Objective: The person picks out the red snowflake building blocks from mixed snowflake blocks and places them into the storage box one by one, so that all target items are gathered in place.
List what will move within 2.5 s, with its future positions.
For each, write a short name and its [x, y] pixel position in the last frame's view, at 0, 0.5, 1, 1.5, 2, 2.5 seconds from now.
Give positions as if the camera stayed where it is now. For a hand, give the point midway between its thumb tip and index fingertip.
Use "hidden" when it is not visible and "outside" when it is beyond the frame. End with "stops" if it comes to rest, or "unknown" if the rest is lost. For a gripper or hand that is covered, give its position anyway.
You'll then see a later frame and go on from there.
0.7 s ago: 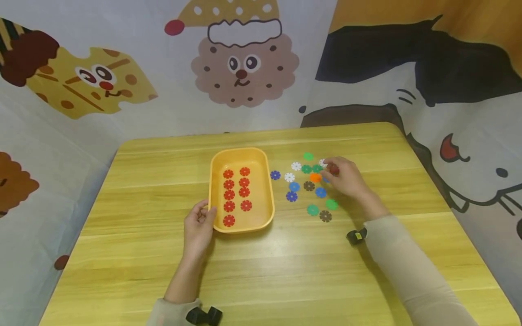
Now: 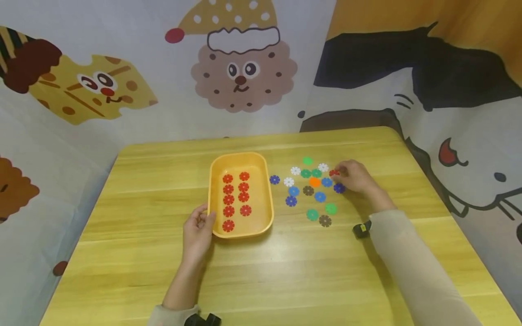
red snowflake block: [334, 173] [338, 174] [327, 174] [302, 182] [280, 187] [254, 201]
right hand: [336, 174] [336, 175] [323, 176] [299, 184] [276, 192] [251, 206]

